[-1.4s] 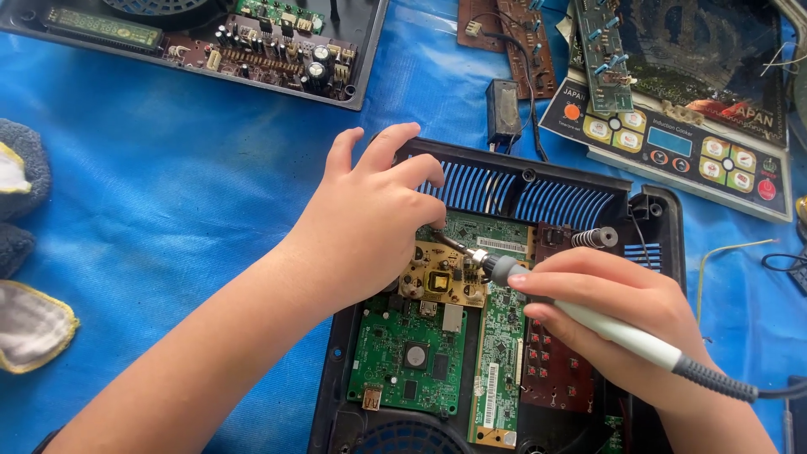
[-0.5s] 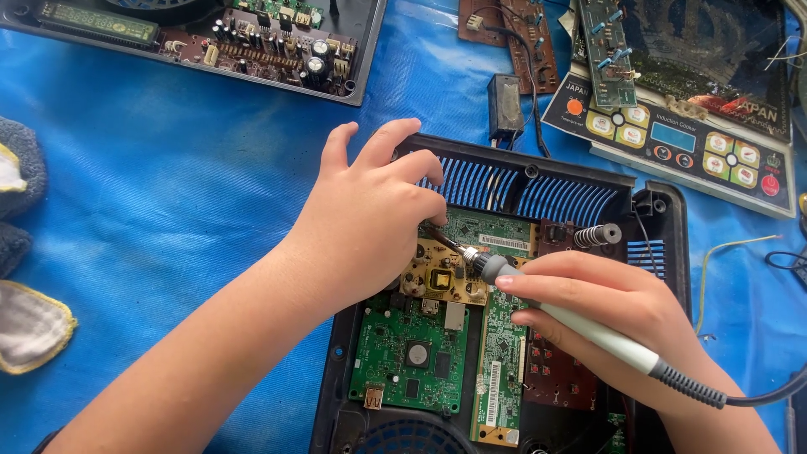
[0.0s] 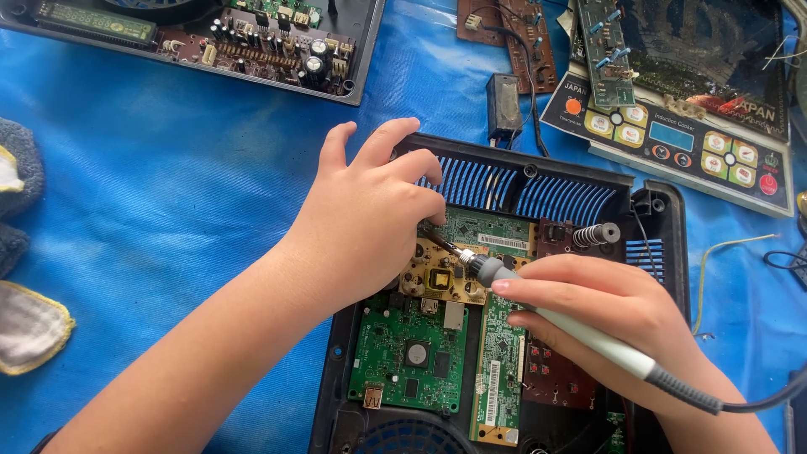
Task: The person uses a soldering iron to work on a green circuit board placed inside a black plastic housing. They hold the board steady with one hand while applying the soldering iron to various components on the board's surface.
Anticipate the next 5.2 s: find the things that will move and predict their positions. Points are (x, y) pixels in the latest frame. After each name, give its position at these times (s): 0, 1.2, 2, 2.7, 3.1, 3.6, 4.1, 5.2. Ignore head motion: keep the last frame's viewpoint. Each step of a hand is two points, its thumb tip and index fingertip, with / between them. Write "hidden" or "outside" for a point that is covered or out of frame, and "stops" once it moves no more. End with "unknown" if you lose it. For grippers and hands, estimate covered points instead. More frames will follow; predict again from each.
grey and white soldering iron: (580, 328) (562, 329) (567, 334) (569, 336) (567, 332) (566, 333) (571, 332) (558, 338)

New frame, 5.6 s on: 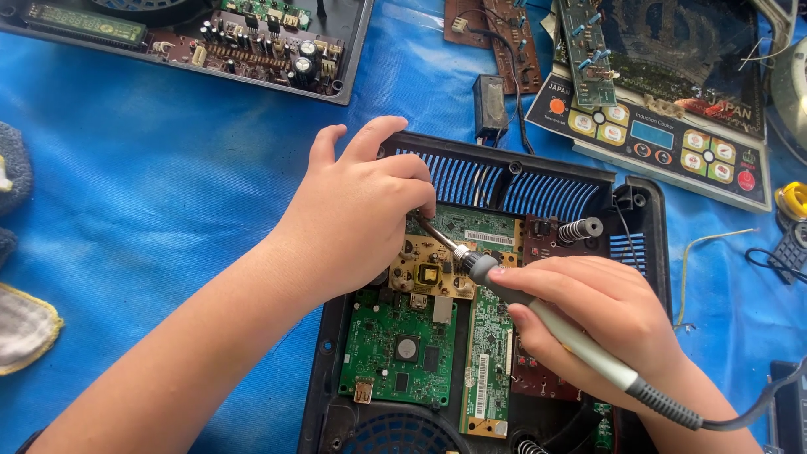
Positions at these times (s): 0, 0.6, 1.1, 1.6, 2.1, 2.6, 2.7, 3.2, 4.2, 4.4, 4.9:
grey and white soldering iron: (566, 333) (587, 335) (587, 332) stops
right hand: (512, 309)/(498, 280) (537, 296)/(518, 282) (534, 289)/(518, 279) stops

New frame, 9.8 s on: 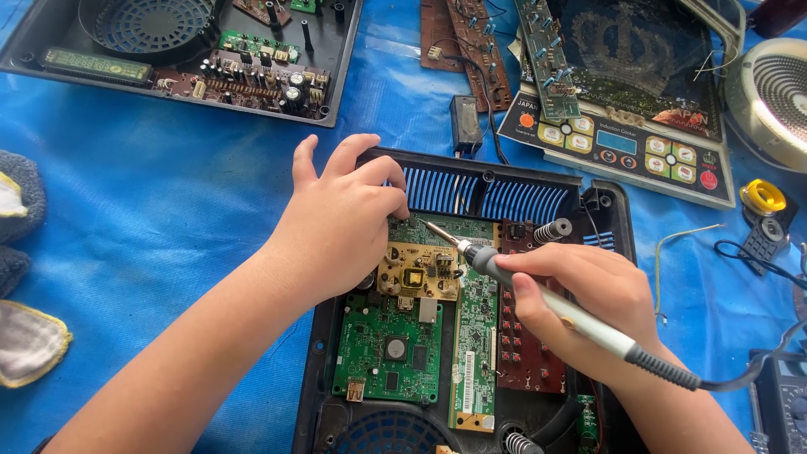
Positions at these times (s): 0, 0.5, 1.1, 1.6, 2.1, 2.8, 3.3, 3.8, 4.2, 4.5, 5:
grey and white soldering iron: (565, 309) (557, 306) (560, 303) (559, 304) (561, 305) (558, 302) (556, 299) stops

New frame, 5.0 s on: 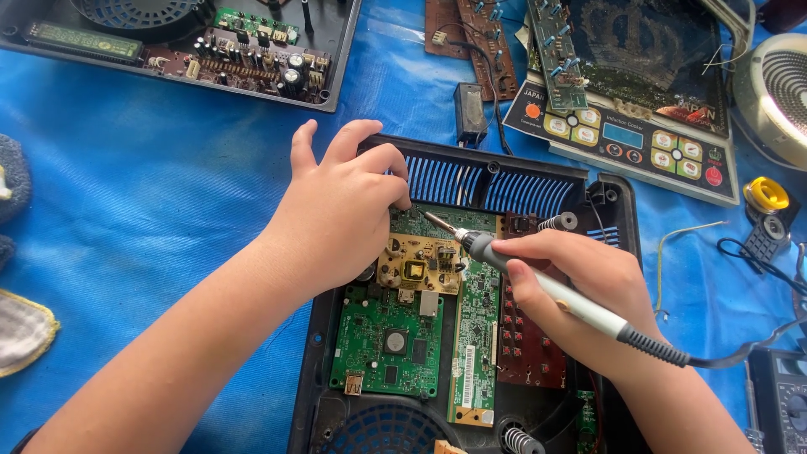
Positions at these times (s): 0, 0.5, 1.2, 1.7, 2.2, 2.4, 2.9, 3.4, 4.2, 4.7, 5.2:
grey and white soldering iron: (560, 293) (562, 295) (572, 297) (572, 295) (573, 296) (593, 295) (585, 294) (584, 293) (601, 291) (607, 290) (596, 291)
right hand: (513, 267)/(498, 252) (515, 268)/(501, 255) (526, 264)/(506, 256) (525, 265)/(506, 259) (528, 264)/(509, 257) (547, 256)/(525, 256) (540, 255)/(518, 259) (540, 255)/(518, 257) (562, 246)/(532, 253) (567, 244)/(534, 253) (557, 246)/(527, 254)

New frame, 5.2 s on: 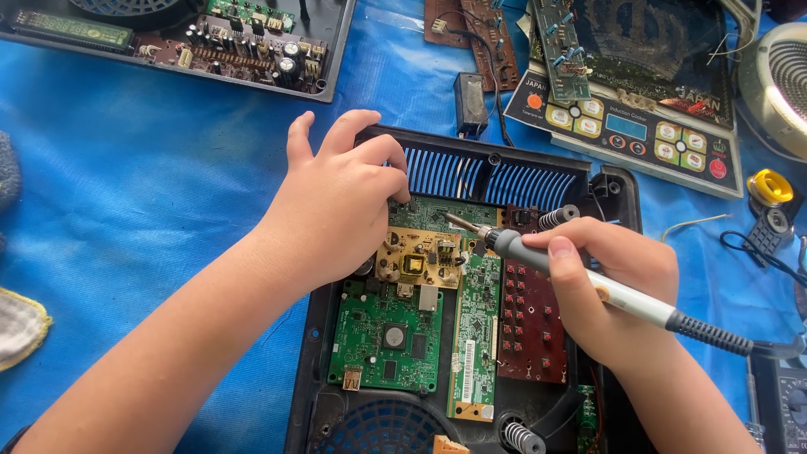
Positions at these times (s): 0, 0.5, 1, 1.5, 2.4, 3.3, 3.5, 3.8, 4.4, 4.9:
grey and white soldering iron: (599, 285) (604, 289) (608, 288) (607, 289) (621, 287) (627, 283) (625, 279) (625, 285) (620, 285) (618, 285)
right hand: (559, 240)/(528, 247) (560, 245)/(530, 255) (565, 243)/(533, 253) (565, 242)/(534, 255) (581, 242)/(546, 254) (591, 239)/(556, 250) (592, 237)/(556, 249) (586, 241)/(552, 253) stops

